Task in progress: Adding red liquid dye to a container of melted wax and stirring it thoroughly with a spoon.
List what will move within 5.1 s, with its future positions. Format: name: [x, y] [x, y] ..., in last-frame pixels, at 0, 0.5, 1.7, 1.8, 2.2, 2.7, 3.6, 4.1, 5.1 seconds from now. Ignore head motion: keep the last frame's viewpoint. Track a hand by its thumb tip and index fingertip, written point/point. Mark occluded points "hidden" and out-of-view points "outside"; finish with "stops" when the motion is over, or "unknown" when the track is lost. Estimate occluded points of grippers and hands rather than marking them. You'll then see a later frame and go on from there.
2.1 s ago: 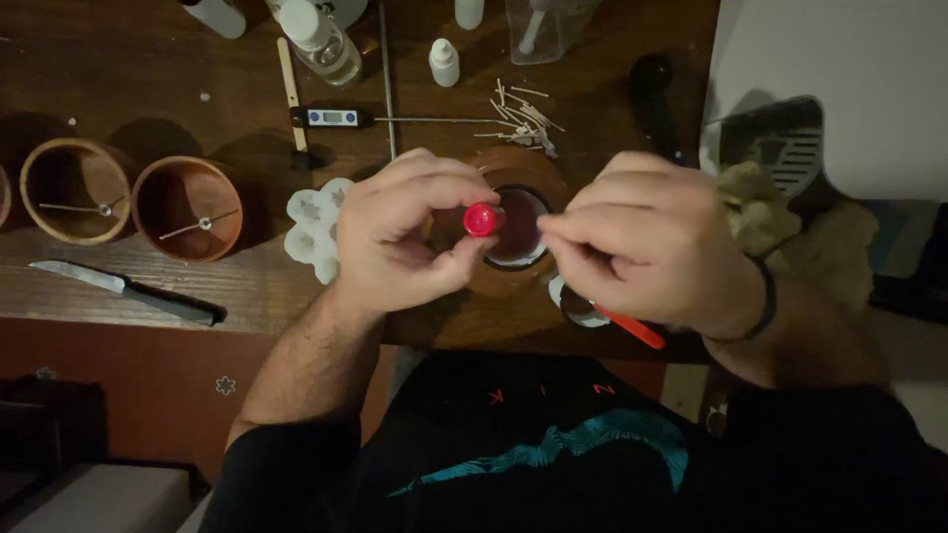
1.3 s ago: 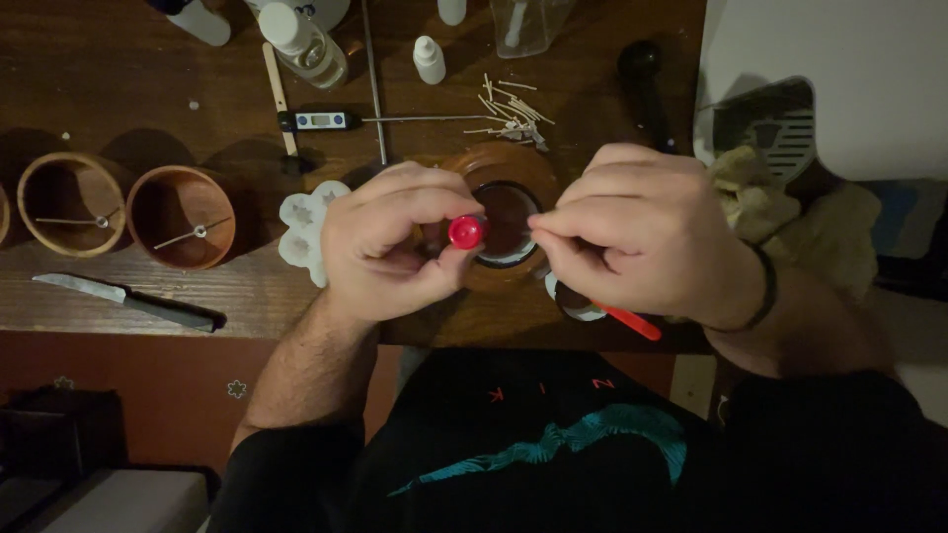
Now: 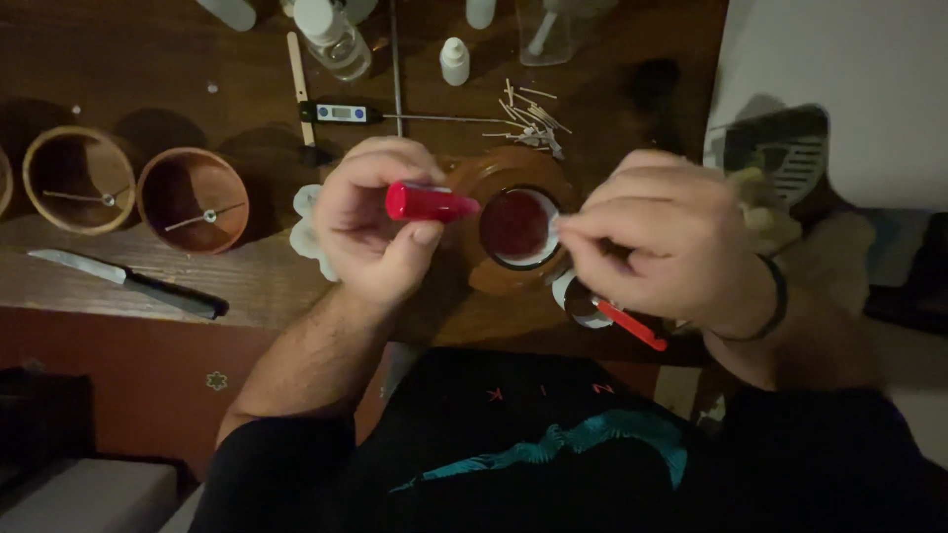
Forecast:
red dye dropper bottle: [430, 204] [433, 188] [489, 234] [491, 234] [493, 233] [490, 233] [488, 234] [492, 238] [400, 161]
small metal spoon: [552, 225] [550, 215] [586, 222] [585, 222] [585, 220] [581, 221] [577, 224] [574, 224] [555, 222]
left hand: [433, 219]/[419, 179] [437, 202]/[428, 169] [499, 235]/[502, 216] [500, 236]/[503, 218] [506, 239]/[505, 216] [502, 240]/[501, 217] [502, 235]/[500, 216] [505, 236]/[504, 224] [399, 185]/[372, 147]
right hand: [559, 215]/[560, 232] [568, 203]/[567, 214] [617, 209]/[615, 216] [618, 209]/[617, 219] [615, 213]/[613, 220] [611, 210]/[611, 220] [602, 207]/[604, 222] [602, 209]/[602, 224] [579, 203]/[571, 223]

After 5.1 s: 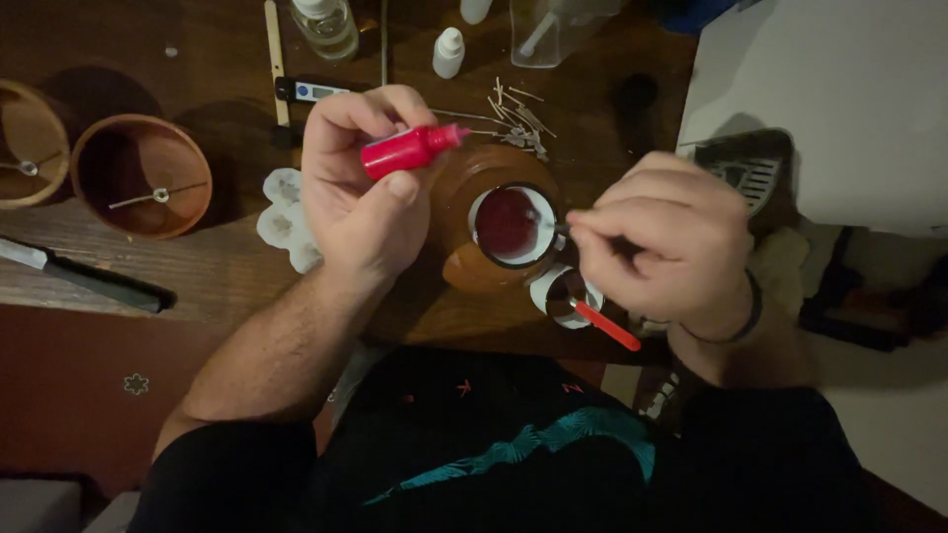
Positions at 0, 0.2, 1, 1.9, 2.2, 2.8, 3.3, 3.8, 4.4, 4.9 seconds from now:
red dye dropper bottle: [412, 150] [411, 143] [417, 148] [421, 152] [424, 154] [436, 156] [437, 153] [439, 150] [465, 135] [453, 128]
left hand: [410, 175]/[382, 133] [413, 173]/[383, 128] [419, 174]/[391, 132] [420, 177]/[394, 138] [424, 180]/[398, 140] [433, 179]/[414, 135] [434, 170]/[411, 129] [437, 167]/[426, 118] [455, 152]/[452, 91] [449, 146]/[439, 85]
right hand: [581, 207]/[573, 226] [553, 228]/[554, 241] [565, 203]/[562, 222] [564, 213]/[571, 232] [571, 216]/[566, 239] [563, 218]/[557, 232] [558, 221]/[567, 237] [531, 258]/[539, 260] [518, 227]/[525, 219] [547, 214]/[558, 233]

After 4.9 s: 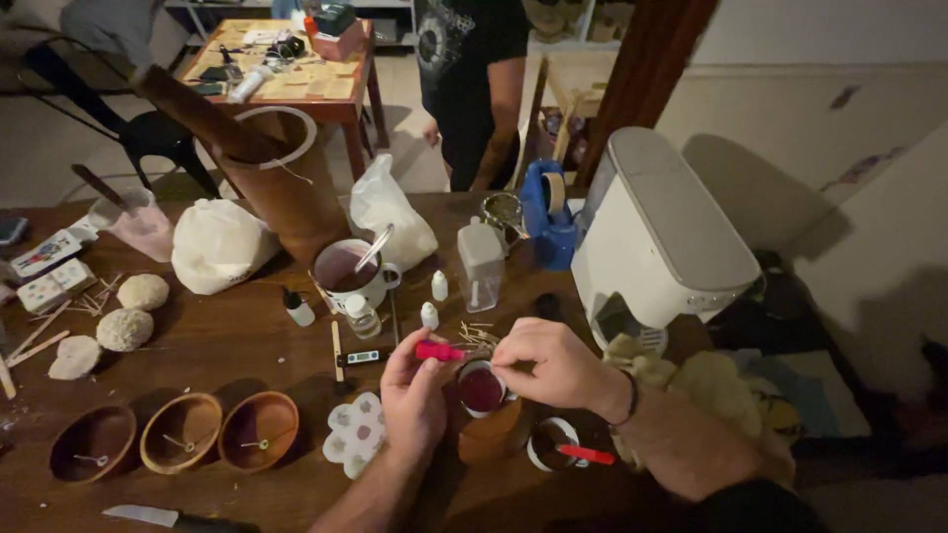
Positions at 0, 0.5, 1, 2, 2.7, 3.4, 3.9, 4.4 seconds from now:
right hand: [488, 364]/[499, 373] [490, 372]/[497, 383] [495, 380]/[502, 387] [492, 380]/[496, 387] [491, 373]/[501, 382] [495, 372]/[503, 380] [489, 384]/[500, 390] [498, 386]/[507, 390]

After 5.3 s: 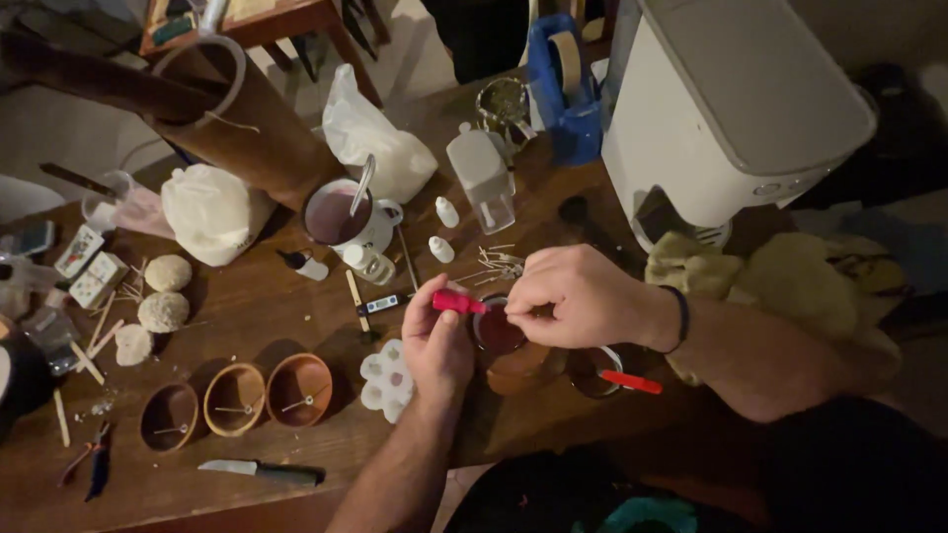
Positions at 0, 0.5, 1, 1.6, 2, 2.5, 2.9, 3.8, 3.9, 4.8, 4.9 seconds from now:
red dye dropper bottle: [458, 302] [457, 302] [458, 304] [423, 291] [416, 289] [415, 288] [416, 288] [416, 287] [410, 287] [461, 318] [473, 312]
small metal spoon: hidden hidden [503, 315] [507, 303] [506, 297] [526, 287] [546, 275] [503, 325] [503, 314] [527, 310] [527, 310]
left hand: [454, 315]/[441, 278] [453, 313]/[441, 276] [454, 318]/[442, 279] [415, 303]/[407, 273] [407, 300]/[403, 271] [406, 300]/[401, 270] [406, 299]/[402, 271] [409, 298]/[400, 268] [407, 298]/[399, 275] [471, 326]/[455, 310] [482, 324]/[468, 308]
right hand: [509, 310]/[526, 321] [511, 318]/[525, 329] [506, 309]/[519, 319] [516, 285]/[523, 299] [506, 282]/[514, 292] [537, 252]/[551, 267] [565, 235]/[587, 244] [501, 323]/[518, 330] [504, 308]/[516, 319] [737, 307]/[730, 298] [770, 306]/[756, 304]

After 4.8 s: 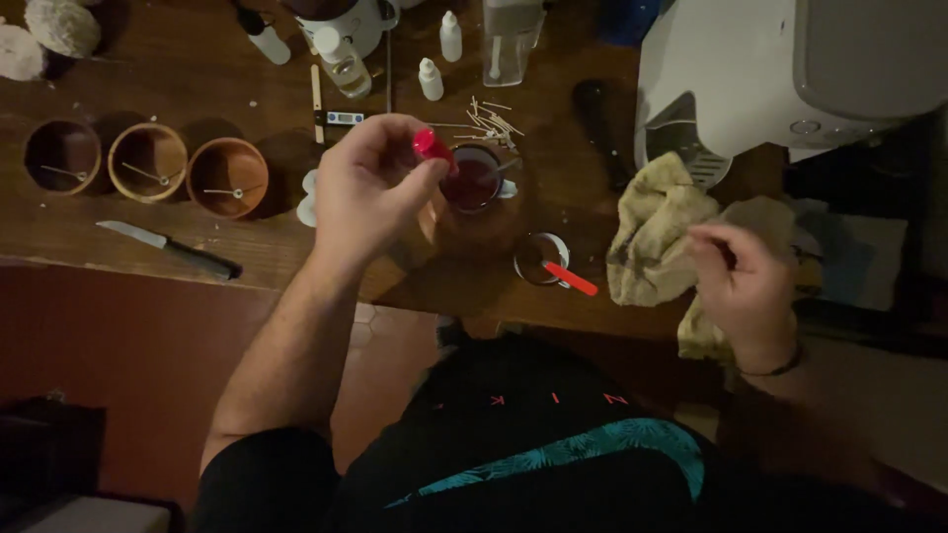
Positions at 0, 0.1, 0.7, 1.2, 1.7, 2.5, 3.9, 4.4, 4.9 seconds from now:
red dye dropper bottle: [432, 150] [447, 149] [456, 149] [451, 154] [452, 160] [413, 171] [404, 263] stops
small metal spoon: [501, 166] [501, 166] [501, 166] [501, 166] [501, 166] [501, 166] [459, 180] [476, 169] [462, 158]
left hand: [440, 163]/[428, 139] [453, 166]/[444, 142] [459, 165]/[457, 140] [455, 166]/[456, 150] [454, 170]/[452, 149] [421, 192]/[401, 167] [412, 269]/[406, 248] [416, 273]/[416, 255] [416, 274]/[414, 255]
right hand: [697, 241]/[694, 232] [722, 254]/[710, 249] [725, 259]/[705, 255] [726, 256]/[704, 256] [726, 260]/[700, 257] [725, 253]/[698, 248] [471, 172]/[473, 168] [490, 163]/[495, 163] [464, 165]/[470, 169]

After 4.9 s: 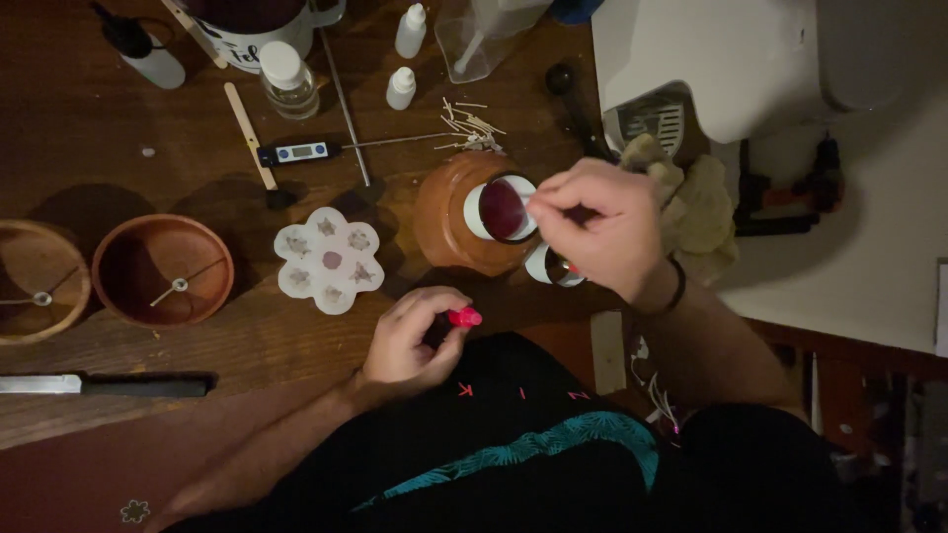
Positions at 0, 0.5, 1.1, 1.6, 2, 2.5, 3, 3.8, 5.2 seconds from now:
small metal spoon: [526, 200] [534, 198] [534, 195] [521, 221] [533, 200] [529, 213] [521, 193] [538, 193] [581, 193]
right hand: [523, 205]/[535, 210] [542, 188]/[552, 193] [542, 189]/[552, 196] [526, 206]/[536, 215] [547, 182]/[556, 191] [537, 199]/[544, 205] [530, 191]/[535, 200] [550, 179]/[556, 189] [628, 179]/[645, 208]

